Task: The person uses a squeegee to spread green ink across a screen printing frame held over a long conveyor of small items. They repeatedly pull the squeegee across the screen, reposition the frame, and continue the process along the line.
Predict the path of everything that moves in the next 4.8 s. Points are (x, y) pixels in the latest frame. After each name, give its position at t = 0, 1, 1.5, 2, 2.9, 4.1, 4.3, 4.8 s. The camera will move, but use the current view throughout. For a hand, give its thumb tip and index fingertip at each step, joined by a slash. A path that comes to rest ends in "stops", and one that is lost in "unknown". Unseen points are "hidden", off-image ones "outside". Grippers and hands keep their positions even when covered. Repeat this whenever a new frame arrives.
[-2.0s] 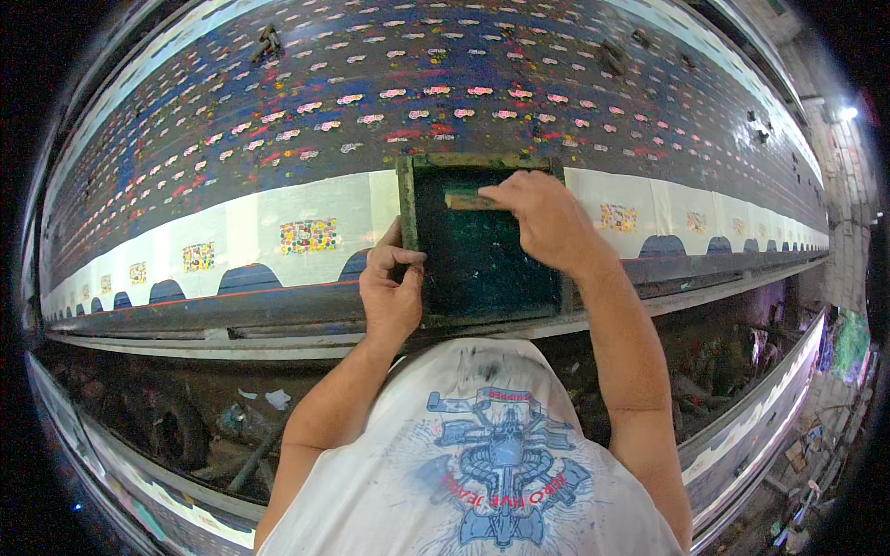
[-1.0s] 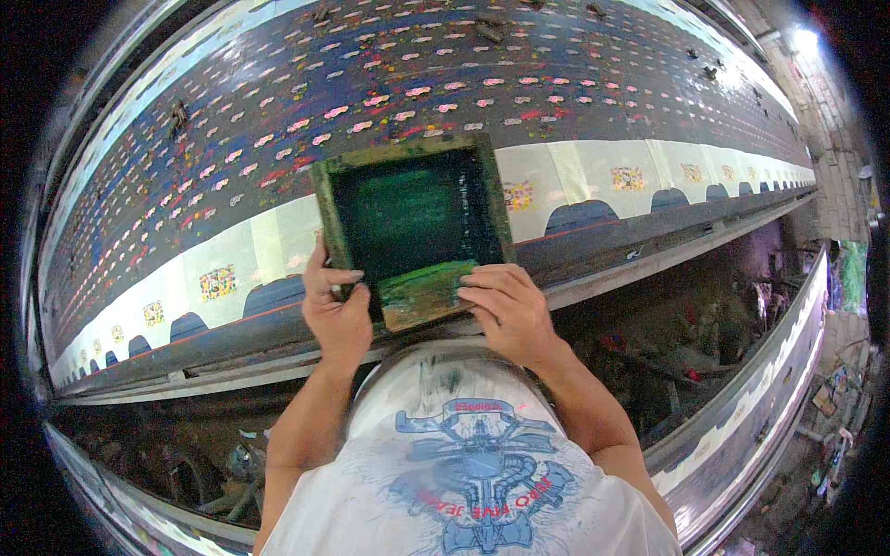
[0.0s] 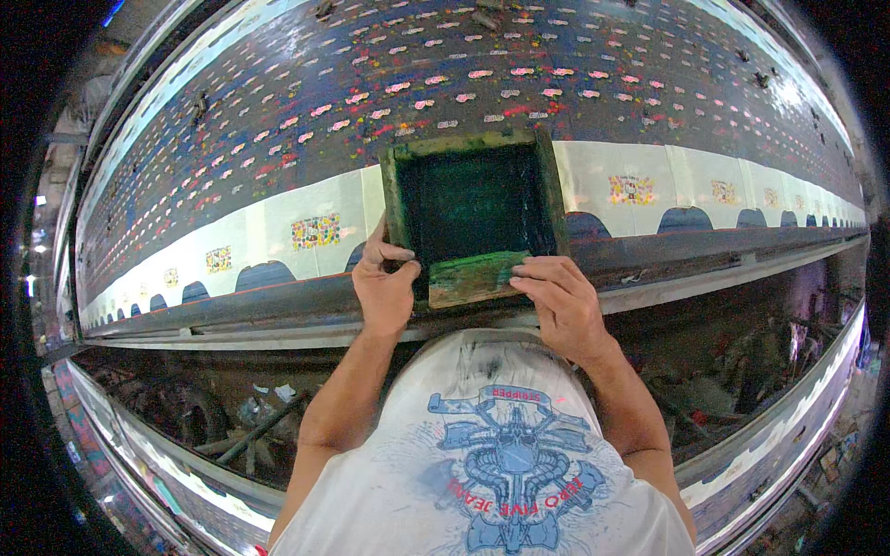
square wooden screen printing frame: (473, 218) (481, 221) (480, 222) (474, 220) (622, 203) (631, 209) stops
wooden squeegee with green ink: (477, 279) (470, 197) (468, 216) (473, 278) (627, 258) (640, 261) (643, 258) (626, 151)
left hand: (417, 267)/(407, 259) (425, 263)/(422, 257) (424, 265)/(423, 260) (419, 263)/(419, 255) (568, 242)/(568, 234) (578, 245)/(578, 240) (578, 245)/(575, 234) (571, 233)/(574, 207)
right hand: (535, 295)/(517, 281) (507, 197)/(483, 187) (507, 227)/(475, 209) (505, 300)/(486, 276) (659, 272)/(669, 254) (673, 276)/(666, 260) (668, 271)/(655, 255) (654, 161)/(633, 144)

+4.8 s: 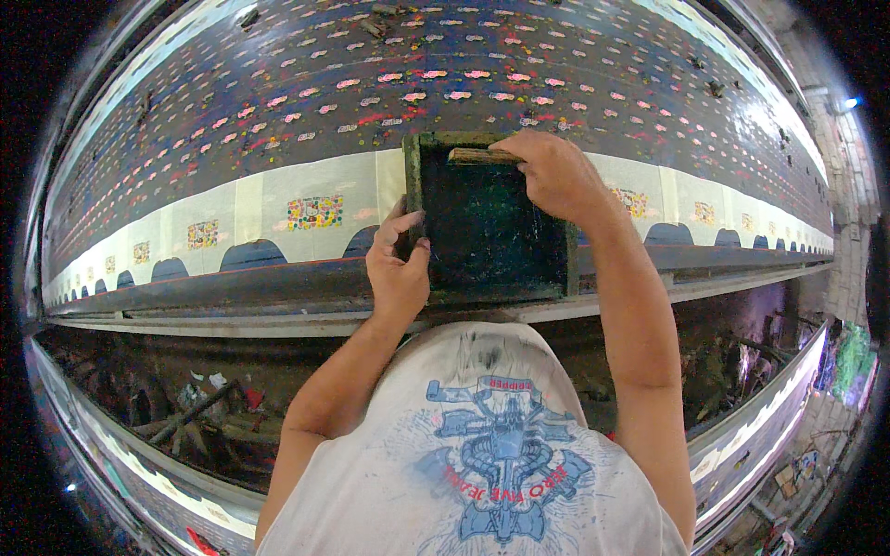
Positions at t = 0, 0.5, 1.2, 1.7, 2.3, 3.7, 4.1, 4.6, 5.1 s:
square wooden screen printing frame: (489, 218) (490, 214) (530, 207) (620, 213) (627, 212) (620, 219) (627, 217) (657, 211) (698, 223)
wooden squeegee with green ink: (488, 156) (488, 246) (532, 270) (629, 268) (636, 260) (629, 212) (628, 266) (660, 263) (708, 264)
left hand: (420, 243)/(422, 216) (426, 243)/(423, 216) (454, 252)/(459, 230) (559, 245)/(555, 209) (565, 245)/(563, 231) (568, 234)/(572, 213) (575, 241)/(578, 214) (601, 243)/(608, 226) (654, 245)/(658, 231)
right hand: (524, 166)/(498, 148) (525, 261)/(496, 240) (558, 290)/(562, 275) (650, 285)/(650, 272) (660, 272)/(664, 262) (655, 225)/(636, 206) (651, 284)/(637, 261) (678, 278)/(682, 265) (719, 276)/(723, 268)

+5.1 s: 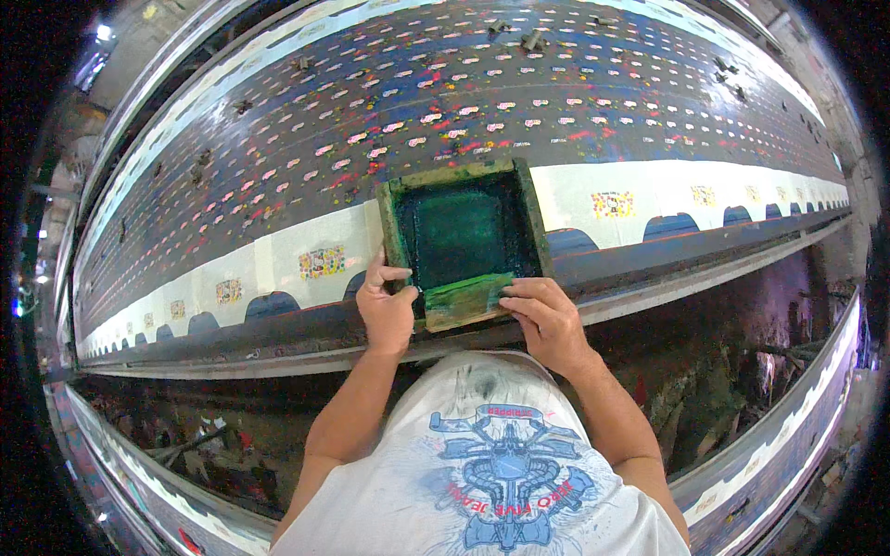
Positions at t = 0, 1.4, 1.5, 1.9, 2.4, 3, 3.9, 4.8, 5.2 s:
square wooden screen printing frame: (463, 245) (479, 245) (478, 244) (476, 246) (471, 247) (537, 226) (610, 220) stops
wooden squeegee with green ink: (467, 302) (458, 200) (458, 191) (471, 262) (478, 303) (555, 284) (629, 268) (608, 176) (617, 231)
left hand: (413, 290)/(405, 274) (422, 276)/(421, 259) (420, 273)/(418, 255) (423, 275)/(418, 255) (425, 289)/(421, 256) (482, 269)/(480, 249) (555, 261)/(550, 241) (561, 248)/(561, 230) (563, 248)/(560, 226)
right hand: (516, 312)/(506, 301) (493, 200)/(469, 192) (495, 195)/(467, 184) (511, 266)/(477, 252) (504, 335)/(489, 305) (612, 288)/(612, 267) (652, 289)/(648, 274) (638, 186)/(616, 174) (647, 242)/(623, 223)

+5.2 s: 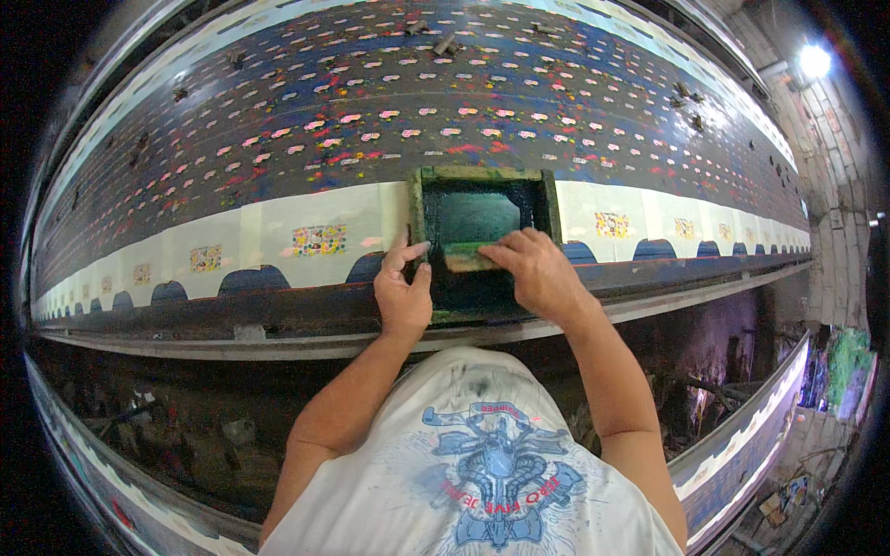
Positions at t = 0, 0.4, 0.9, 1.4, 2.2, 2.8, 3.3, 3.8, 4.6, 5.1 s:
square wooden screen printing frame: (484, 246) (484, 241) (550, 233) (609, 238) (609, 237) (601, 238) (599, 239) (610, 239) (678, 237) (683, 236)
wooden squeegee with green ink: (480, 256) (481, 294) (550, 286) (618, 282) (625, 282) (611, 213) (612, 241) (617, 278) (689, 272) (696, 271)
left hand: (427, 267)/(424, 244) (428, 278)/(431, 244) (486, 268)/(493, 245) (554, 265)/(559, 245) (548, 266)/(549, 248) (554, 252)/(554, 229) (554, 253)/(557, 234) (559, 262)/(568, 236) (637, 255)/(643, 242) (643, 258)/(648, 244)
right hand: (516, 271)/(488, 248) (512, 310)/(491, 290) (577, 300)/(579, 286) (639, 296)/(639, 284) (640, 295)/(636, 281) (634, 219)/(619, 208) (634, 251)/(616, 234) (634, 291)/(626, 274) (698, 282)/(702, 273) (706, 282)/(708, 273)

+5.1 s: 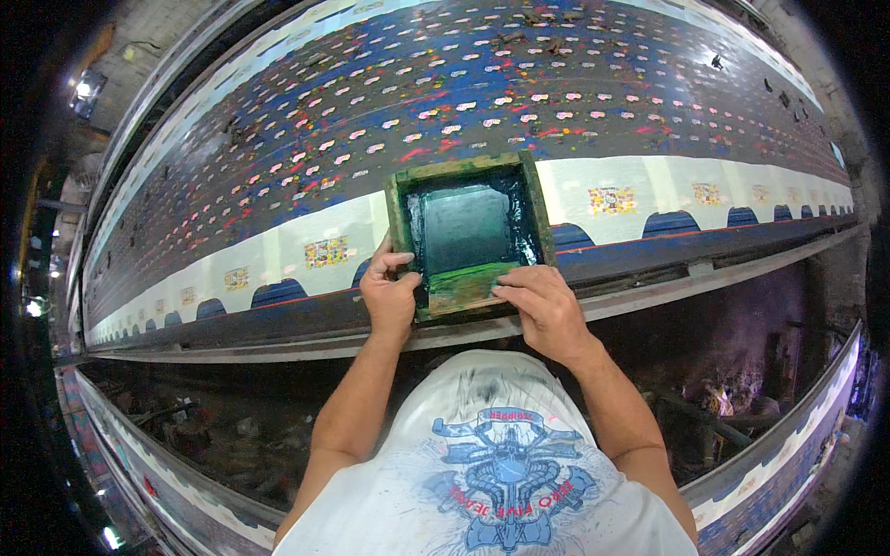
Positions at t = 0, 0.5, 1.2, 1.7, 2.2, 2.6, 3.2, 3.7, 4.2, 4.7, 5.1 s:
square wooden screen printing frame: (469, 235) (473, 239) (481, 237) (471, 238) (482, 226) (586, 216) (613, 215) stops
wooden squeegee with green ink: (471, 289) (472, 292) (465, 195) (470, 283) (484, 280) (597, 265) (632, 261) (626, 266) (609, 182) (617, 221) (626, 264)
left hand: (417, 275)/(413, 258) (422, 275)/(421, 260) (429, 275)/(430, 267) (429, 276)/(430, 265) (430, 272)/(431, 263) (528, 253)/(532, 241) (551, 253)/(551, 241) (556, 254)/(555, 245) (565, 251)/(565, 244) stops
right hand: (520, 303)/(503, 290) (503, 305)/(482, 287) (500, 195)/(474, 184) (505, 295)/(478, 275) (522, 292)/(513, 275) (627, 279)/(626, 266) (662, 273)/(656, 263) (643, 278)/(632, 264) (638, 184)/(619, 175) (646, 229)/(620, 213) (648, 277)/(632, 260)

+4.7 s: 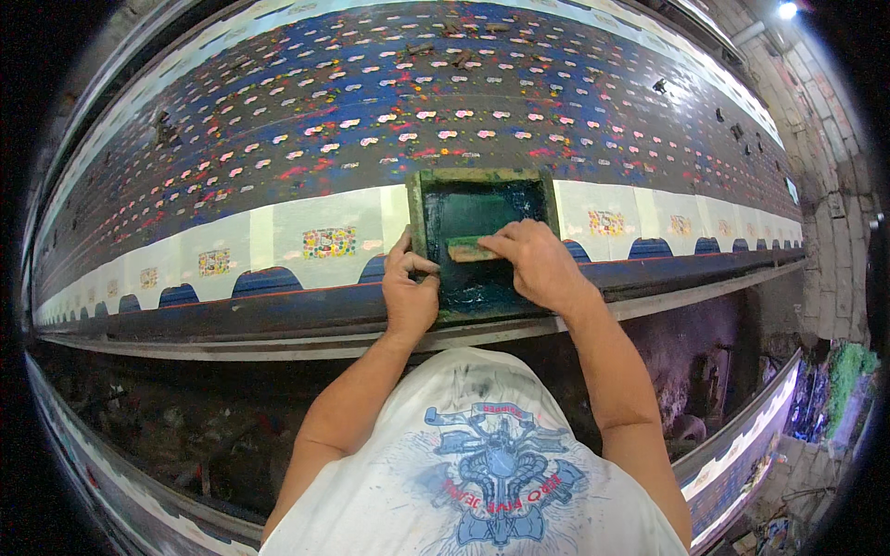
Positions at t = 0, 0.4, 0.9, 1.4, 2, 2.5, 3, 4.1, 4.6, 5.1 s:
square wooden screen printing frame: (484, 246) (482, 241) (574, 230) (605, 237) (606, 239) (599, 236) (599, 241) (673, 230) (684, 235) (681, 233)
wooden squeegee with green ink: (483, 249) (485, 295) (582, 281) (621, 280) (618, 280) (608, 216) (608, 236) (678, 269) (694, 270) (694, 267)
left hand: (431, 277)/(433, 272) (426, 276)/(428, 270) (516, 260)/(520, 255) (545, 263)/(546, 253) (549, 263)/(550, 255) (554, 263)/(556, 257) (558, 266)/(563, 261) (635, 250)/(640, 246) (646, 256)/(647, 247) (639, 258)/(641, 251)
right hand: (517, 258)/(487, 240) (512, 309)/(492, 291) (601, 297)/(602, 284) (641, 292)/(637, 283) (632, 290)/(625, 276) (629, 218)/(615, 211) (632, 243)/(613, 228) (691, 283)/(694, 270) (704, 280)/(707, 274) (703, 277)/(701, 265)

